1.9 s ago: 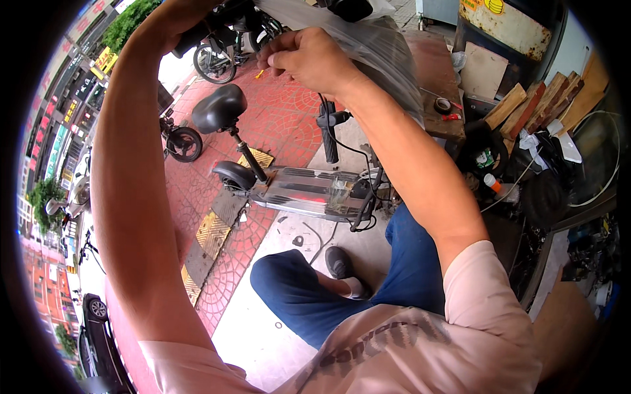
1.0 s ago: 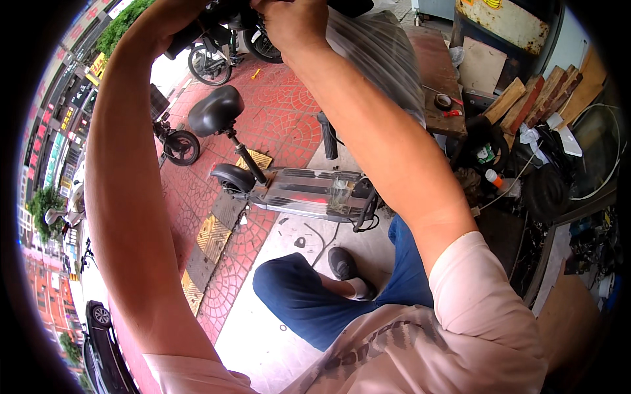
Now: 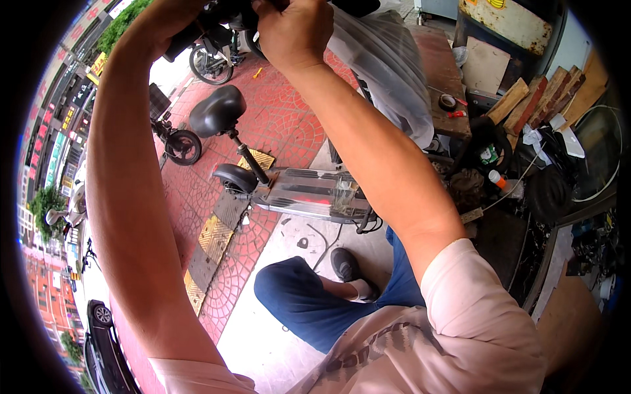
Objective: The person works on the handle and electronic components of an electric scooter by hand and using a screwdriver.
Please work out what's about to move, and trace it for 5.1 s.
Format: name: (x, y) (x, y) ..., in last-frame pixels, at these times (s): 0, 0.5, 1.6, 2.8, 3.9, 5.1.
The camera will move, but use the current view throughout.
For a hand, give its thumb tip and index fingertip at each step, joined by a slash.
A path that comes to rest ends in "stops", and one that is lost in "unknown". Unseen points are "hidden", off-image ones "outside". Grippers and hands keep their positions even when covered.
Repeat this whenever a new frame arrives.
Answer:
black scooter handlebar: (235, 10) (237, 9) outside outside hidden hidden
left hand: outside/(230, 3) outside/(230, 3) outside (143, 6)/(169, 6) (361, 293)/(375, 292) (415, 176)/(427, 181)
right hand: (260, 0)/outside (262, 0)/(270, 2) (249, 5)/(252, 7) (442, 111)/(444, 112) (344, 256)/(349, 245) (418, 271)/(425, 264)

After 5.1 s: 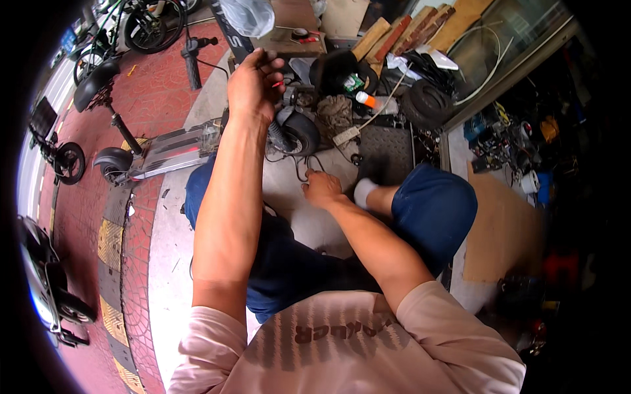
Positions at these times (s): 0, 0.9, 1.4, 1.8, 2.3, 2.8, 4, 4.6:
red-handled screwdriver: (298, 31) (298, 31) (298, 31) (298, 31) (298, 31) (292, 34) outside outside
left hand: (258, 50)/(272, 55) (283, 60)/(298, 68) outside outside outside outside stops
right hand: (305, 187)/(311, 180) (319, 202)/(318, 192) outside outside outside (309, 35)/(306, 32) outside outside

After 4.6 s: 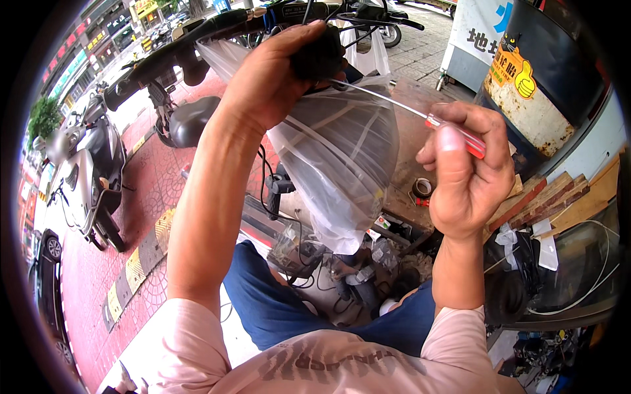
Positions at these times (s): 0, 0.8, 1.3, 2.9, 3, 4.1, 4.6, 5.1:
red-handled screwdriver: (412, 110) (408, 113) (406, 114) (396, 92) (397, 92) (392, 98) (388, 101) (394, 104)
black electronic box with wires: (317, 54) (316, 55) (319, 56) (310, 46) (308, 46) (303, 46) stops
left hand: (311, 22)/(336, 33) (310, 19)/(330, 30) (317, 21)/(333, 33) (321, 12)/(338, 25) (318, 13)/(334, 24) (303, 22)/(323, 25) (293, 20)/(317, 23) (291, 19)/(315, 23)
right hand: (441, 131)/(445, 114) (445, 122)/(445, 102) (442, 126)/(431, 101) (463, 96)/(461, 80) (460, 95)/(462, 78) (450, 113)/(453, 91) (449, 112)/(442, 95) (437, 120)/(448, 95)

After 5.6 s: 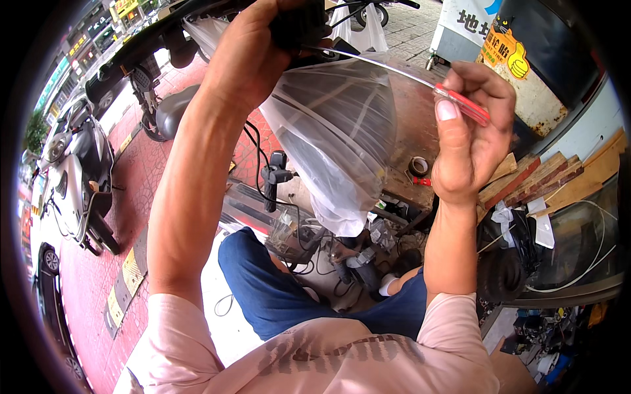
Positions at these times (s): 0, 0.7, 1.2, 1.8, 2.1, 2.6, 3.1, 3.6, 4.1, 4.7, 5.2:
red-handled screwdriver: (406, 74) (416, 71) (402, 68) (397, 67) (410, 68) (422, 66) (420, 68) (401, 76) (402, 65) stops
black electronic box with wires: (299, 25) (301, 14) (291, 18) (295, 18) (302, 6) (315, 4) (311, 4) (303, 4) (297, 10) (291, 16) (288, 17)
left hand: outside (301, 5)/outside (269, 45)/(279, 43) (267, 26)/(296, 29) (284, 19)/(298, 25) (310, 23)/(294, 26) (276, 4)/(300, 10) (262, 13)/outside (264, 19)/(286, 3) (258, 24)/(285, 2) (253, 25)/(283, 5)
right hand: (453, 94)/(458, 63) (464, 78)/(456, 68) (452, 70)/(441, 63) (435, 67)/(429, 62) (454, 71)/(440, 65) (475, 71)/(453, 65) (462, 74)/(446, 71) (432, 88)/(434, 80) (443, 83)/(445, 67) (446, 88)/(451, 67) (449, 90)/(454, 67)

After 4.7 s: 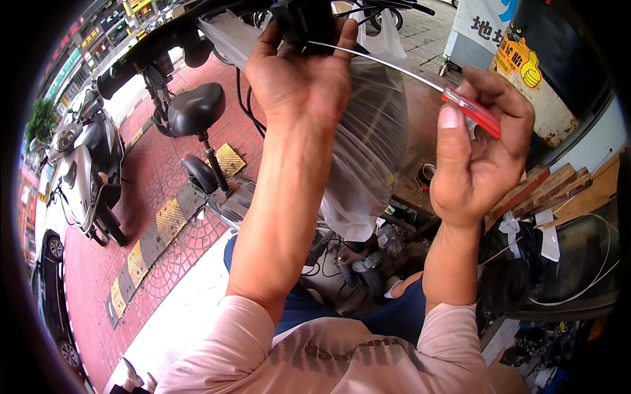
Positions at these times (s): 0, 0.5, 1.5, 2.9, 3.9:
red-handled screwdriver: (414, 75) (412, 77) (415, 65) (399, 66) (404, 55)
black electronic box with wires: (306, 20) (302, 21) (305, 22) (318, 29) (311, 29)
left hand: (273, 27)/(300, 5) (268, 27)/(297, 8) (261, 23)/(304, 8) (272, 26)/(322, 12) (275, 28)/(314, 14)
right hand: (458, 99)/(464, 77) (461, 100)/(467, 77) (465, 110)/(475, 87) (448, 116)/(414, 68) (479, 75)/(469, 42)

